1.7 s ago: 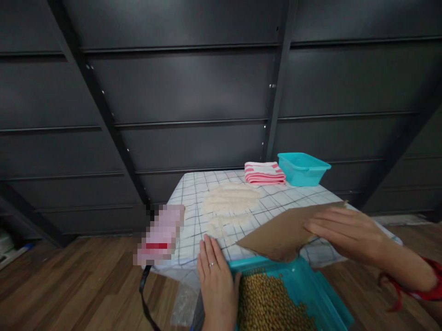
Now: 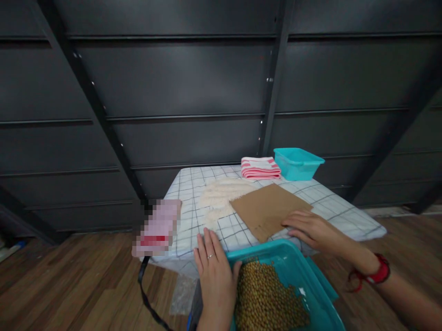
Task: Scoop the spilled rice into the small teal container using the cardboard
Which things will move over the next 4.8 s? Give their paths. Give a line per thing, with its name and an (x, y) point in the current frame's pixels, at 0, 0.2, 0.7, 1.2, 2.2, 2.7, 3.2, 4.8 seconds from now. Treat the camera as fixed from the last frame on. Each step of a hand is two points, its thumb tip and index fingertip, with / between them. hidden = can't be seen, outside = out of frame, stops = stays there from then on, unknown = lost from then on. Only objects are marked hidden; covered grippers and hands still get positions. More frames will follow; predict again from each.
large teal container of beans: (280, 291) (277, 295) (282, 302) (270, 220) (271, 193) (273, 198) (272, 198) (345, 194)
left hand: (227, 255)/(213, 230) (228, 254)/(214, 228) (215, 264)/(223, 228) (224, 179)/(228, 156) (243, 169)/(243, 160) (247, 174)/(252, 172) (242, 183)/(252, 167) (290, 164)/(300, 159)
right hand: (287, 228)/(282, 230) (294, 239)/(293, 248) (304, 253)/(299, 261) (300, 184)/(292, 190) (297, 175)/(299, 181) (287, 176)/(274, 174) (286, 175)/(272, 174) (312, 192)/(297, 185)

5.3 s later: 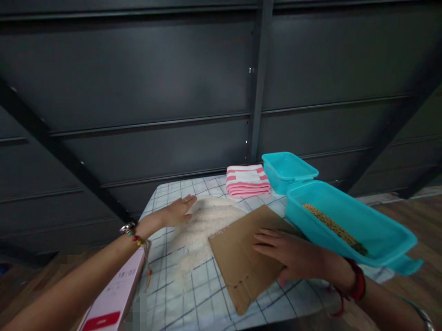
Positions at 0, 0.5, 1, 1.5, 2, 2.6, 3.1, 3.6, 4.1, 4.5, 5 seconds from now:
brown cardboard sheet: (252, 256) (247, 242) (231, 216) (204, 178) (189, 186) (189, 189) (193, 203) (186, 205) (186, 203) (190, 206) (180, 214)
pile of white rice: (204, 227) (204, 227) (204, 227) (204, 227) (204, 227) (201, 227) (204, 232) (205, 232) (199, 235) stops
left hand: (190, 214)/(196, 201) (189, 219)/(198, 204) (187, 215)/(196, 202) (174, 199)/(183, 193) (170, 208)/(174, 206) (176, 204)/(180, 195) (179, 201)/(184, 194) (180, 204)/(185, 196) (178, 205)/(180, 195) (153, 240)/(147, 222) (151, 254)/(145, 239)
right hand: (277, 283)/(249, 250) (273, 250)/(256, 245) (247, 215)/(244, 216) (214, 177)/(213, 178) (193, 182)/(191, 186) (202, 184)/(199, 191) (214, 196)/(204, 205) (204, 197)/(194, 205) (211, 192)/(197, 200) (212, 194)/(200, 202) (204, 200)/(189, 210)

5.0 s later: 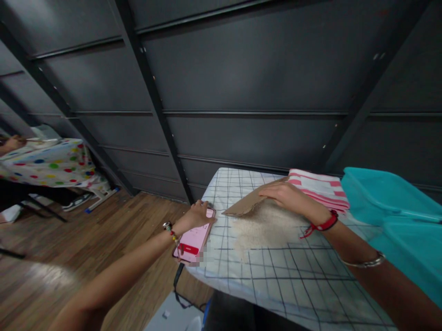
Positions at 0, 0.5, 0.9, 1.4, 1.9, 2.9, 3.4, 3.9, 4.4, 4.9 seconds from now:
brown cardboard sheet: (253, 200) (254, 200) (242, 192) (248, 207) (241, 205) (243, 208) (262, 205) (262, 211) (253, 232) (260, 199)
pile of white rice: (266, 226) (265, 228) (264, 226) (270, 230) (267, 231) (268, 231) (278, 234) (280, 234) (274, 232) (269, 230)
left hand: (214, 220)/(208, 206) (214, 217)/(213, 210) (210, 219)/(211, 214) (208, 216)/(211, 213) (215, 207)/(217, 203) (225, 205)/(227, 194) (228, 204)/(229, 194) (234, 201)/(234, 192) (224, 218)/(229, 205) (222, 236)/(224, 219)
right hand: (273, 195)/(256, 199) (272, 196)/(258, 200) (255, 190)/(245, 193) (263, 201)/(252, 205) (252, 203)/(244, 206) (259, 205)/(249, 210) (284, 198)/(268, 202) (276, 207)/(264, 211) (267, 224)/(260, 230) (281, 191)/(266, 193)

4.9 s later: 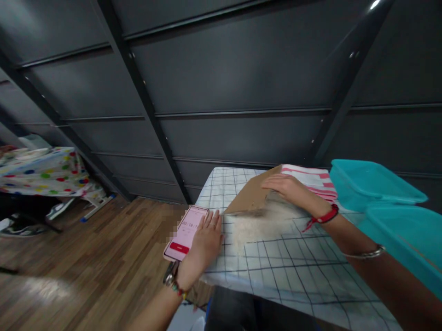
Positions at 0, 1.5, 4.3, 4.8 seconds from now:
brown cardboard sheet: (253, 194) (269, 187) (291, 221) (258, 209)
pile of white rice: (262, 223) (258, 218) (253, 218) (247, 216)
left hand: (218, 233)/(221, 216) (227, 212)/(231, 204) (226, 228)/(225, 218) (223, 229)/(221, 218)
right hand: (272, 185)/(258, 188) (280, 189)/(278, 187) (267, 190)/(265, 188) (240, 182)/(244, 176)

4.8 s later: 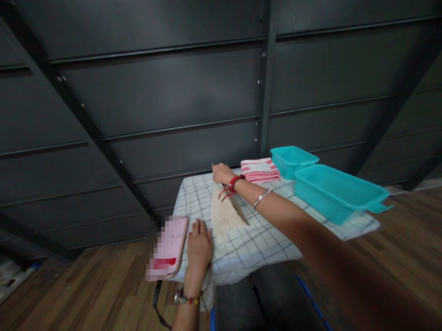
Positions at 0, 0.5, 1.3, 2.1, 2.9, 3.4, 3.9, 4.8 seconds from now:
brown cardboard sheet: (231, 200) (252, 197) (241, 183) (275, 245) (257, 222) (253, 211) (264, 192) (268, 197)
left hand: (206, 230)/(202, 222) (205, 231)/(202, 222) (204, 230)/(202, 221) (198, 233)/(199, 219) (199, 234)/(200, 220) (200, 232)/(200, 221) (213, 205)/(208, 196) (231, 198)/(228, 189)
right hand: (210, 181)/(213, 176) (229, 180)/(230, 174) (233, 169)/(230, 165) (295, 249)/(281, 253) (284, 215)/(270, 221) (278, 205)/(262, 206) (261, 201)/(251, 198) (261, 177)/(255, 174)

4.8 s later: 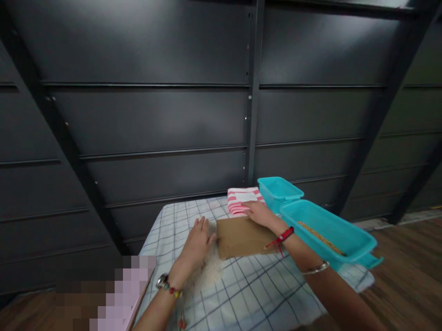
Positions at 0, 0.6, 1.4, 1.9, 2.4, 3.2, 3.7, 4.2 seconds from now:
small empty teal container: (279, 193) (286, 187) (276, 193) (276, 182) (254, 177) outside outside outside
left hand: (211, 234)/(210, 221) (250, 192)/(249, 192) (278, 183)/(273, 181) (276, 173)/(272, 170) (241, 185)/(222, 165) outside outside outside
right hand: (245, 210)/(240, 205) (255, 178)/(257, 177) (278, 188)/(280, 185) (278, 179)/(279, 175) (270, 171)/(255, 162) (234, 281)/(211, 264) (230, 318)/(203, 298) outside/(198, 321)

